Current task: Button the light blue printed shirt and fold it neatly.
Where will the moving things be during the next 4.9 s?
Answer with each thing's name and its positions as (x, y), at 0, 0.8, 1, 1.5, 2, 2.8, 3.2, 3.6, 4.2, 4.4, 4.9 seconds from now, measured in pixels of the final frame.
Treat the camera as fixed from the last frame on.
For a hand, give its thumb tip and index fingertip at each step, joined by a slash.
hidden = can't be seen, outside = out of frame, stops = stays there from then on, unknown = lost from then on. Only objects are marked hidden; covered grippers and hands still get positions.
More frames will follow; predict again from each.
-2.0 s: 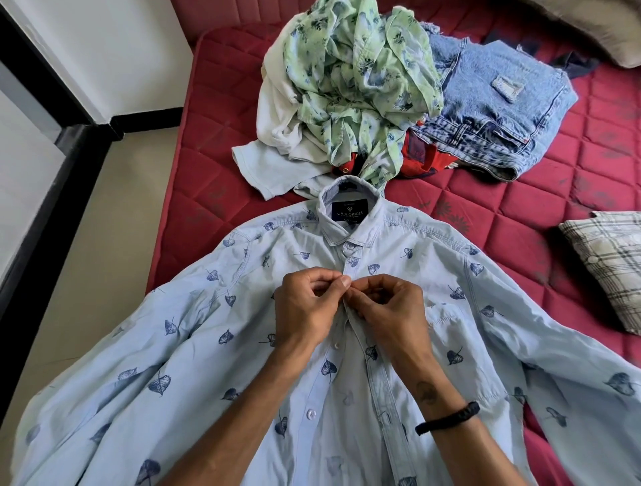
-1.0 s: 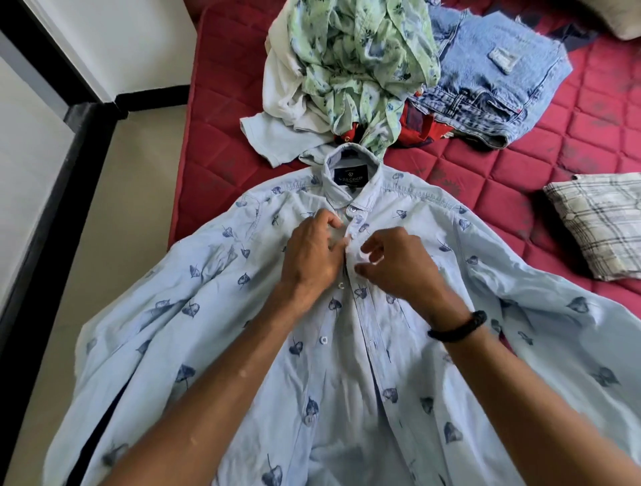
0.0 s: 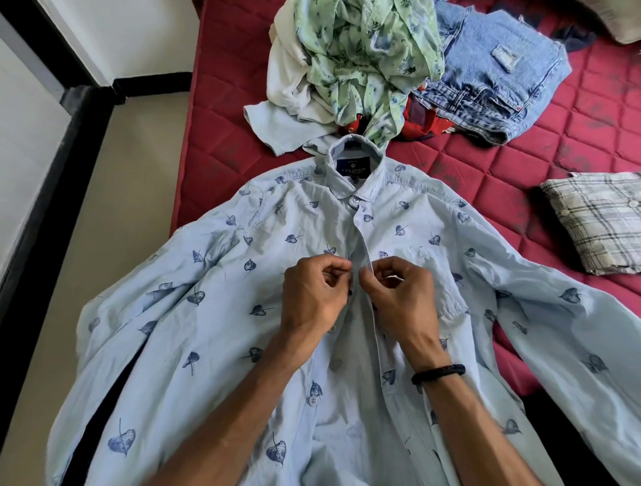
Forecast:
light blue leaf-print shirt: (349, 321) (351, 323) (350, 323) (349, 321) (349, 322) (345, 312) (347, 311) (350, 303) stops
left hand: (349, 273)/(351, 266) (352, 276)/(350, 270) (350, 275)/(350, 268) (352, 271)/(346, 270) (348, 272)/(344, 266) (345, 243)/(346, 235) (338, 286)/(338, 283) (344, 285)/(341, 287) (351, 291)/(342, 289) (348, 286)/(340, 290) (346, 285)/(347, 282)
right hand: (363, 269)/(369, 280) (354, 277)/(355, 282) (359, 271)/(354, 281) (351, 278)/(355, 283) (354, 272)/(351, 282) (351, 283)/(363, 263) (354, 295)/(364, 298) (359, 279)/(362, 292) (361, 285)/(367, 293) (366, 292)/(372, 296) (363, 285)/(368, 290)

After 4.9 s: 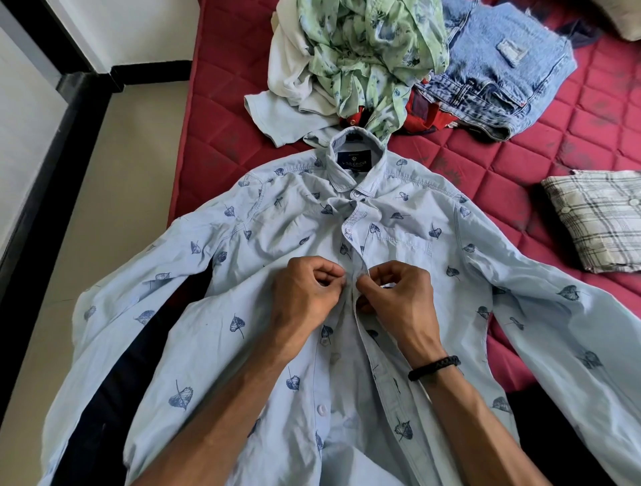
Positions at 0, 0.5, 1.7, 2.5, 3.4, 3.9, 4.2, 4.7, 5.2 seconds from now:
light blue leaf-print shirt: (348, 299) (345, 299) (341, 301) (343, 280) (347, 294) (347, 297) (345, 303) stops
left hand: (344, 279)/(345, 275) (339, 282)/(341, 278) (350, 275)/(345, 275) (350, 218)/(348, 215) (339, 294)/(337, 290) (333, 292)/(333, 289) (335, 291)/(336, 288) (342, 300)/(337, 294) (341, 299)/(337, 299)
right hand: (362, 278)/(367, 284) (348, 281)/(358, 286) (341, 283)/(345, 286) (343, 242)/(356, 230) (358, 300)/(364, 301) (375, 291)/(375, 279) (351, 308)/(353, 300) (365, 302)/(367, 287) (362, 311)/(366, 308)

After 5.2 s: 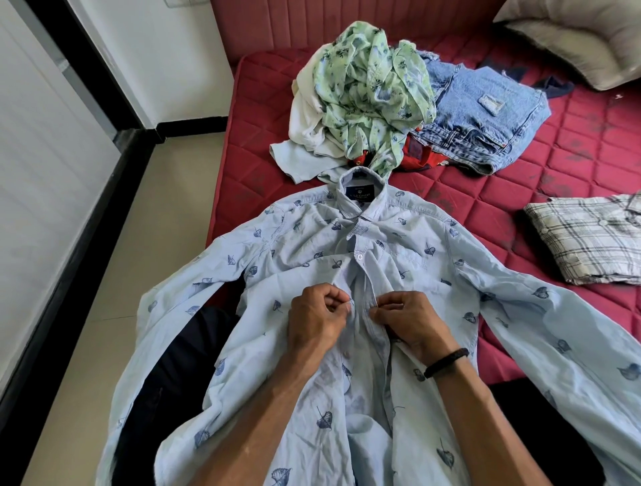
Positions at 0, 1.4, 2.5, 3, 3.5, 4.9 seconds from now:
left hand: (349, 303)/(346, 303) (352, 300)/(352, 297) (352, 300)/(349, 296) (344, 306)/(345, 302) (343, 297)/(340, 291) (332, 366)/(335, 363)
right hand: (367, 314)/(370, 310) (362, 302)/(365, 305) (355, 300)/(356, 304) (350, 308)/(351, 308) (348, 301)/(347, 308) (356, 374)/(382, 362)

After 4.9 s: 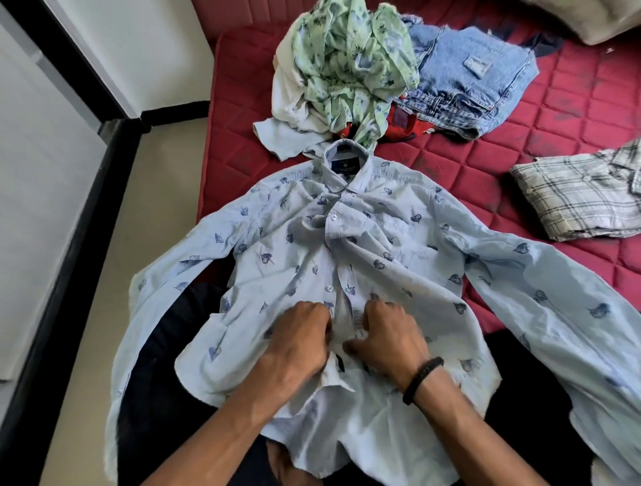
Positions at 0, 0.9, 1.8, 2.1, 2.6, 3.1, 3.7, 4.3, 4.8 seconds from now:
left hand: (323, 332)/(326, 329) (351, 319)/(352, 317) (347, 316)/(349, 318) (353, 311)/(345, 315) (345, 317)/(335, 299) (343, 335)/(345, 329) (331, 292)/(346, 290) (341, 298)/(340, 295) (338, 291)/(340, 289)
right hand: (345, 337)/(369, 325) (357, 321)/(366, 325) (350, 327)/(352, 330) (345, 325)/(354, 326) (355, 330)/(353, 327) (338, 314)/(347, 292) (350, 298)/(355, 292) (359, 289)/(363, 294) (350, 297)/(348, 298)

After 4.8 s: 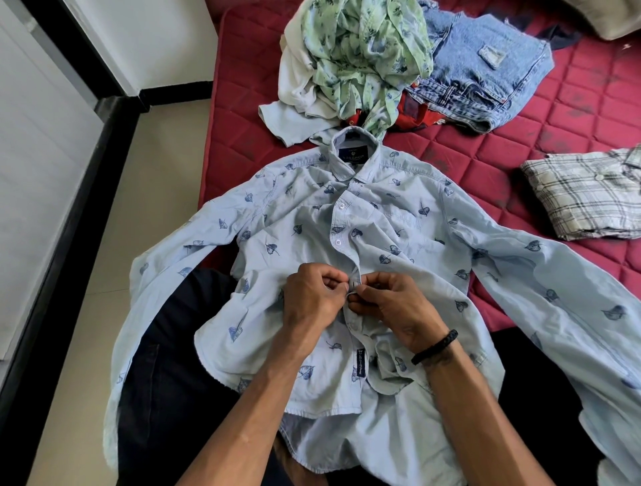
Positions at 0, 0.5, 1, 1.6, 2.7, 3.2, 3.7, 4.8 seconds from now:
light blue leaf-print shirt: (351, 273) (352, 274) (349, 272) (349, 273) (350, 222) outside outside outside
left hand: (344, 283)/(346, 280) (350, 282)/(351, 279) (350, 276)/(350, 276) (344, 275)/(341, 263) (245, 65)/(247, 74) unknown
right hand: (356, 289)/(354, 290) (354, 287)/(352, 289) (351, 285)/(354, 289) (353, 283)/(353, 288) (442, 75)/(451, 81) unknown

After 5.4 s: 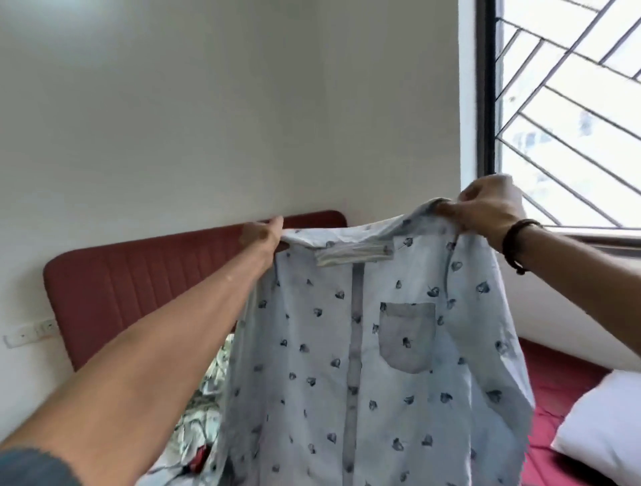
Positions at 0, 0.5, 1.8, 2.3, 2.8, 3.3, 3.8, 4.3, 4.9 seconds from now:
light blue leaf-print shirt: (361, 381) (281, 319) outside outside outside outside outside outside outside
left hand: (284, 218)/(274, 233) (203, 242)/(198, 234) outside outside outside outside outside outside outside
right hand: (430, 204)/(455, 210) (247, 368)/(275, 347) outside outside outside outside (344, 441)/(349, 446) outside outside

